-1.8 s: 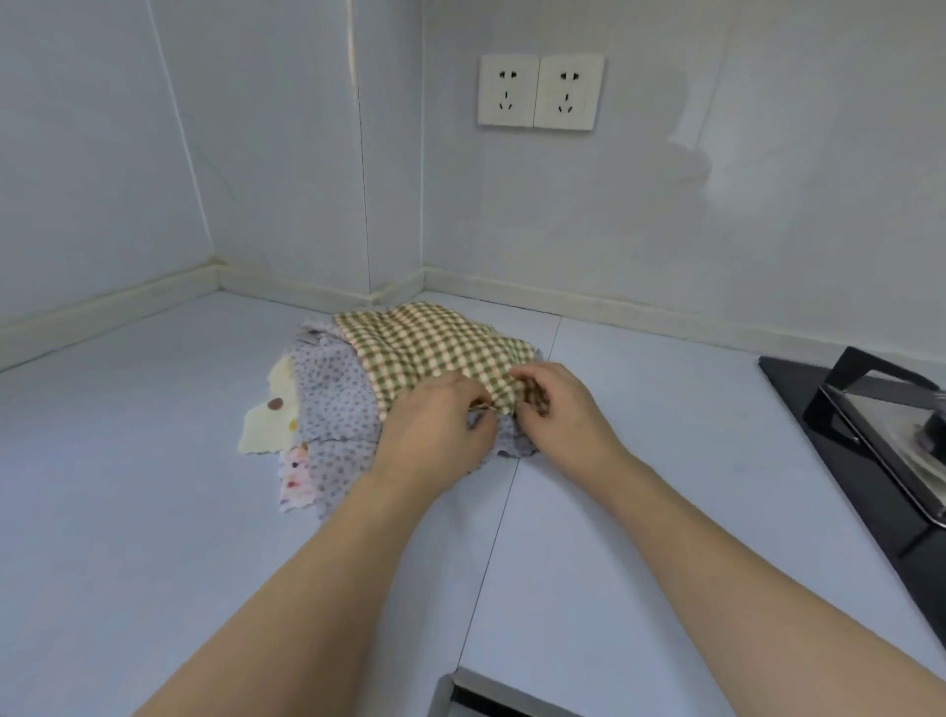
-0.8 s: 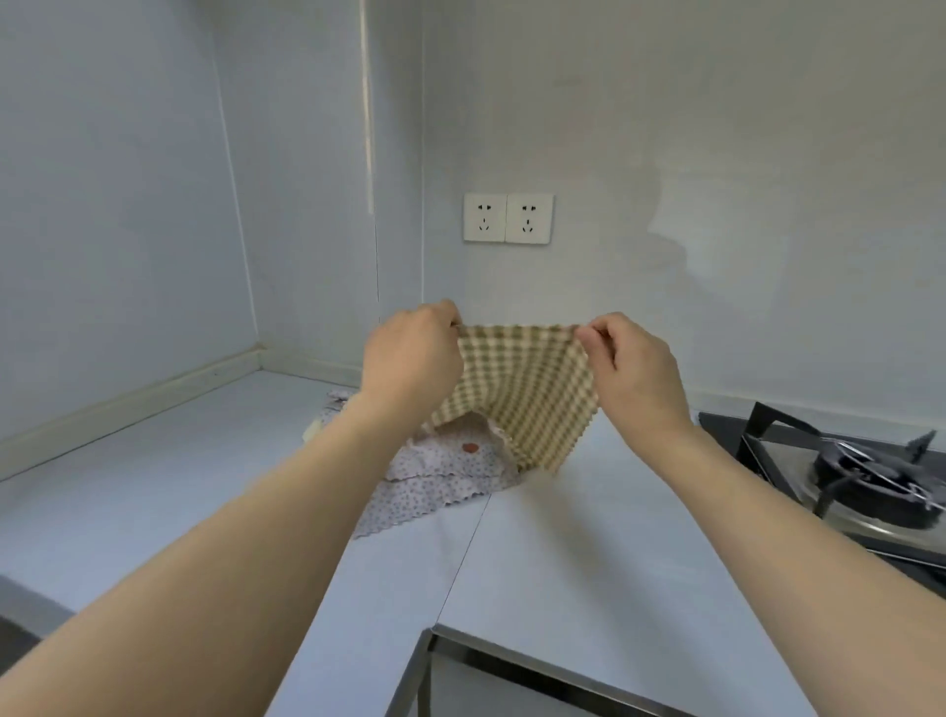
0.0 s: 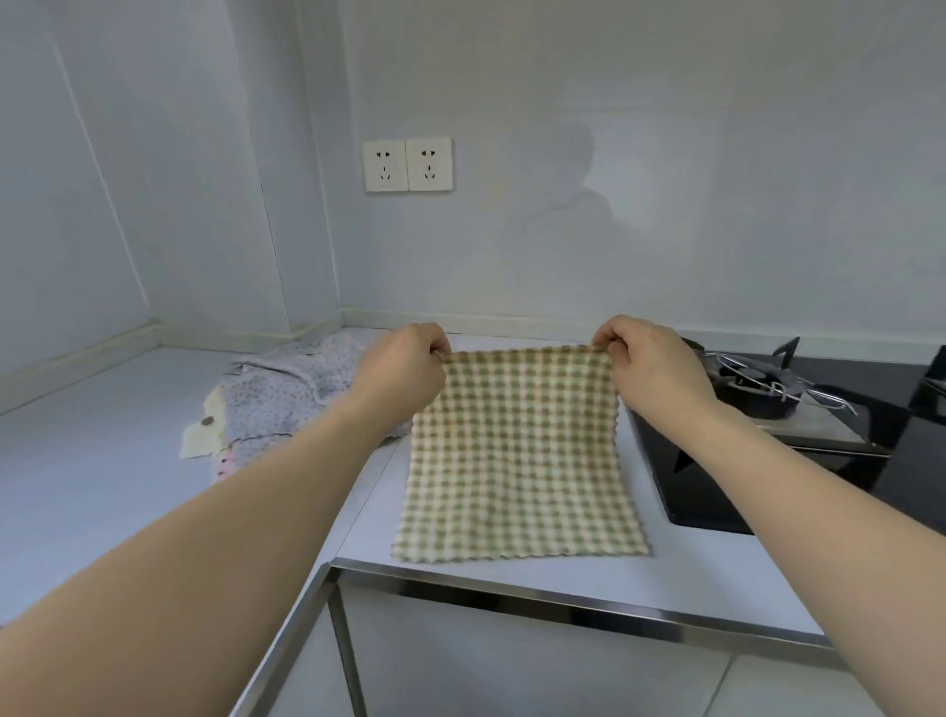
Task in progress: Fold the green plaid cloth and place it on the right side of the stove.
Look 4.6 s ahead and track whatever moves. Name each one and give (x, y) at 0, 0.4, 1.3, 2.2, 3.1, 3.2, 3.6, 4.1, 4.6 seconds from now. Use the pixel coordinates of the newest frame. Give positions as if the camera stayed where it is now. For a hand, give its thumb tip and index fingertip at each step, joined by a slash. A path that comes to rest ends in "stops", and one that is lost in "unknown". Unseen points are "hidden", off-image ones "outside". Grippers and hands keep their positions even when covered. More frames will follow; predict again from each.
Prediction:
green plaid cloth: (517, 455) (532, 491) (514, 485) (526, 472) (541, 510) (540, 512) (520, 493) (535, 489) (524, 484)
left hand: (421, 352)/(444, 355) (442, 505)/(460, 511) (427, 483)/(443, 484) (450, 437)/(428, 456) (459, 423)/(434, 455) (468, 429)/(435, 462) (467, 435)/(442, 456) (505, 455)/(506, 446) (534, 511)/(513, 453)
right hand: (618, 341)/(593, 344) (624, 481)/(605, 491) (558, 539)/(576, 484) (631, 451)/(626, 453) (655, 413)/(646, 426) (643, 420)/(639, 428) (608, 439)/(605, 423) (590, 422)/(595, 429) (551, 472)/(558, 436)

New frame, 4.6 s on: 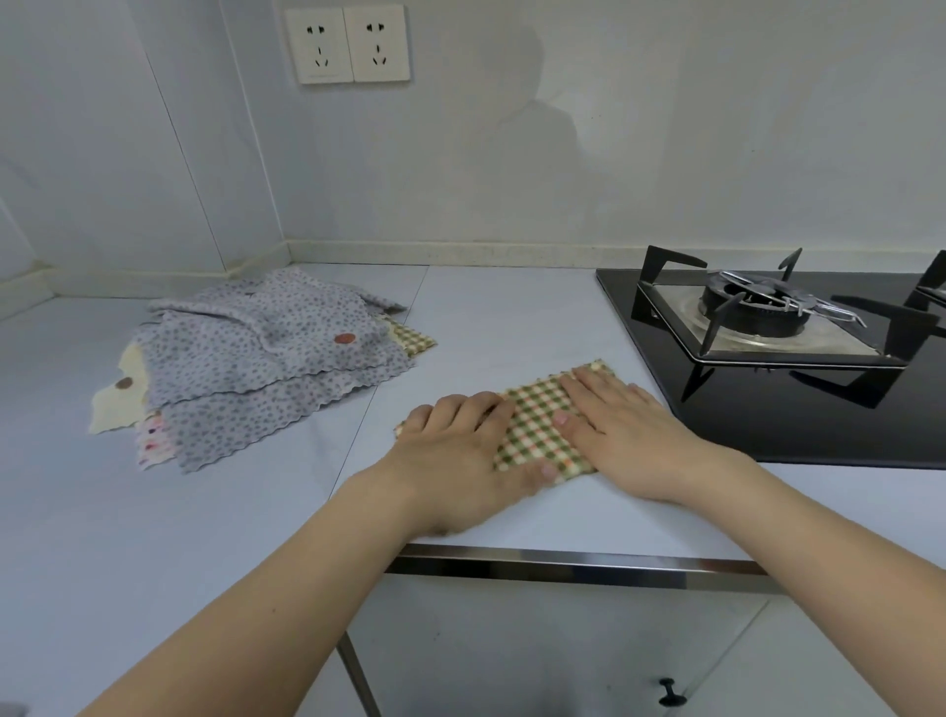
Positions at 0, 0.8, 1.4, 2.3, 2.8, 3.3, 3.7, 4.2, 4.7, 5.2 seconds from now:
green plaid cloth: (532, 429) (539, 439) (572, 473) (583, 422) (609, 419) (588, 409) (592, 414) (595, 428) (593, 432) (588, 445)
left hand: (549, 459)/(513, 394) (415, 434)/(416, 444) (464, 514)/(472, 494) (535, 360)/(529, 372) (669, 444)/(603, 417) (617, 450)/(587, 421) (610, 473)/(582, 437) (586, 430)/(580, 436) (588, 413)/(567, 403) (585, 414)/(562, 412)
right hand: (559, 412)/(560, 371) (476, 590)/(505, 536) (602, 494)/(602, 500) (630, 381)/(633, 394) (632, 398)/(657, 422) (648, 410)/(665, 441) (649, 419)/(648, 424) (650, 420)/(647, 417) (645, 410)/(647, 411) (650, 432)/(654, 432)

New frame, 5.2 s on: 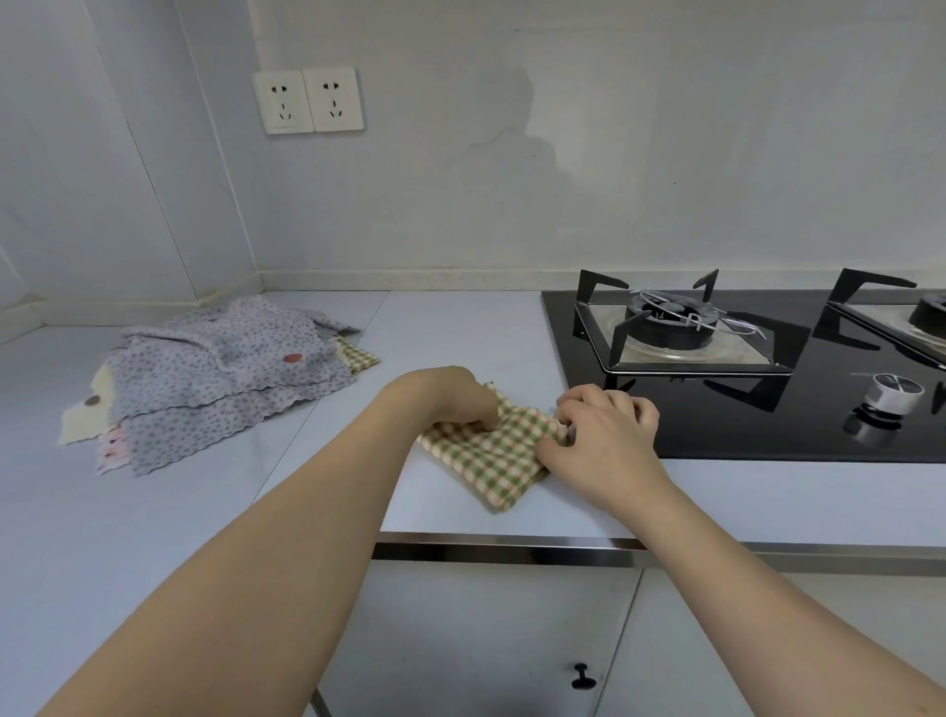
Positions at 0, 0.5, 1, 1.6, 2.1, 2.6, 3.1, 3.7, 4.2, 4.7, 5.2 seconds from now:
green plaid cloth: (495, 446) (506, 444) (489, 431) (456, 366) (511, 165) (806, 119) outside outside outside outside outside
left hand: (494, 419)/(474, 418) (506, 393)/(492, 393) (458, 394)/(453, 366) (427, 327)/(426, 333) (473, 114)/(468, 124) (771, 72)/(760, 86) (937, 129)/(937, 132) outside outside outside outside
right hand: (546, 433)/(552, 434) (561, 418)/(548, 388) (553, 395)/(544, 364) (512, 324)/(513, 295) (570, 137)/(596, 145) (889, 95)/(882, 108) outside outside outside outside outside

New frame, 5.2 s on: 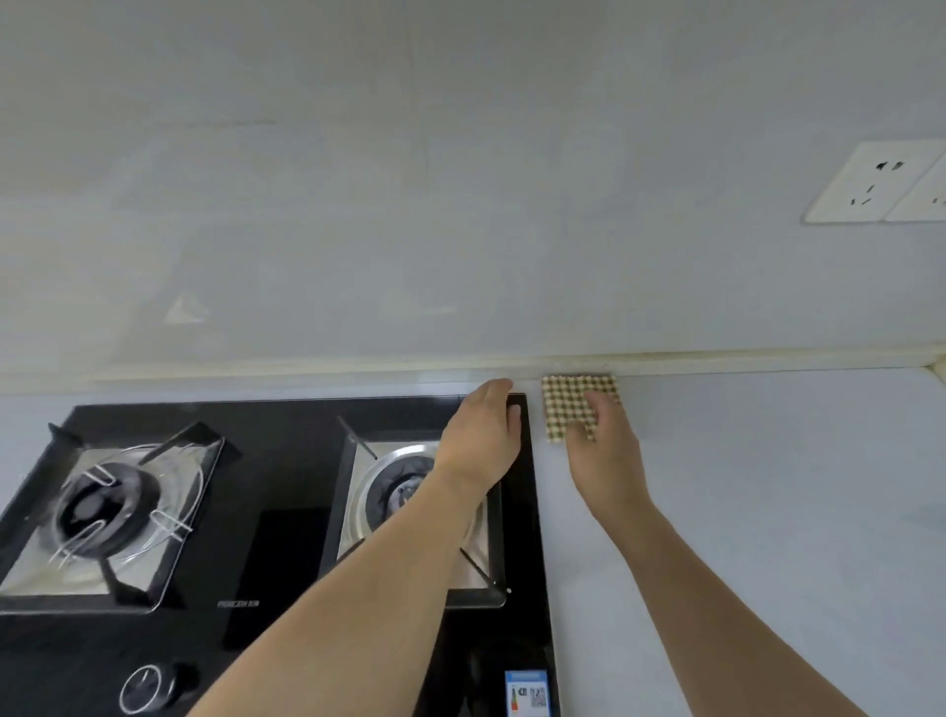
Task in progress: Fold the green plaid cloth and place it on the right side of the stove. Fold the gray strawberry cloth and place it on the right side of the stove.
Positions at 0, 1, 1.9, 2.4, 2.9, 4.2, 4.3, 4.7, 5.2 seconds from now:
left hand: (512, 403)/(507, 381) (4, 437)/(30, 394) outside outside outside outside outside outside outside
right hand: (575, 421)/(587, 385) (98, 434)/(133, 380) outside outside outside outside outside outside outside

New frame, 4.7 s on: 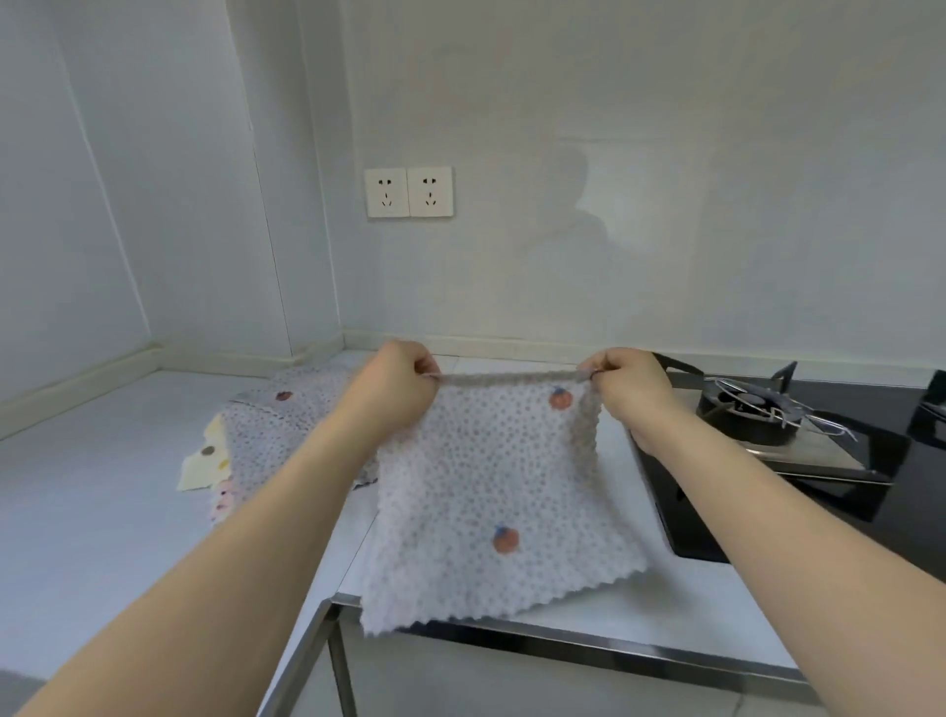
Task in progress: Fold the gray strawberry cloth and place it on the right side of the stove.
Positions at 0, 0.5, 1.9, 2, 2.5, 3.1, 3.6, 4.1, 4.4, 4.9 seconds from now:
gray strawberry cloth: (495, 495) (502, 504) (510, 492) (511, 492) (517, 473) (514, 515) (504, 522) (510, 511) (509, 519) (494, 525)
left hand: (432, 374)/(438, 385) (410, 520)/(430, 522) (423, 511)/(428, 507) (425, 499)/(424, 512) (416, 430)/(417, 439) (431, 463)/(425, 485) (414, 460)/(423, 466) (499, 570)/(471, 528) (419, 515)/(430, 524) (354, 536)/(394, 545)
right hand: (608, 383)/(577, 379) (600, 508)/(588, 518) (597, 481)/(596, 481) (602, 479)/(595, 478) (639, 425)/(625, 426) (597, 428)/(588, 422) (496, 493)/(504, 465) (526, 493)/(531, 460) (519, 508)/(514, 479) (436, 628)/(462, 598)

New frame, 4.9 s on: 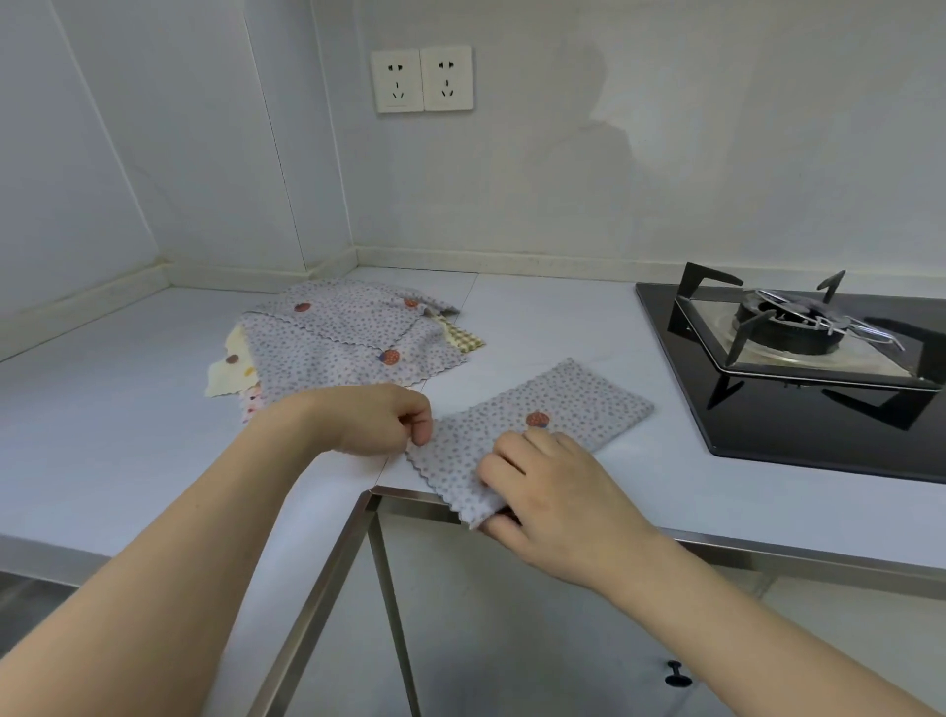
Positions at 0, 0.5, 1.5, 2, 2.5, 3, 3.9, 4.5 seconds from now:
gray strawberry cloth: (525, 429) (524, 432) (577, 426) (588, 428) (598, 426) (594, 424) (595, 416) (582, 407)
left hand: (389, 435)/(428, 444) (460, 408)/(456, 415) (533, 387)/(545, 380) (566, 391)/(558, 366) (575, 384)/(582, 380) (579, 385)/(570, 389) (621, 441)/(586, 422) (581, 434)/(583, 412)
right hand: (476, 516)/(499, 490) (564, 398)/(577, 428) (640, 399)/(639, 414) (655, 404)/(650, 409) (646, 397)/(648, 413) (658, 395)/(646, 404) (638, 392)/(638, 413) (634, 400)/(641, 412)

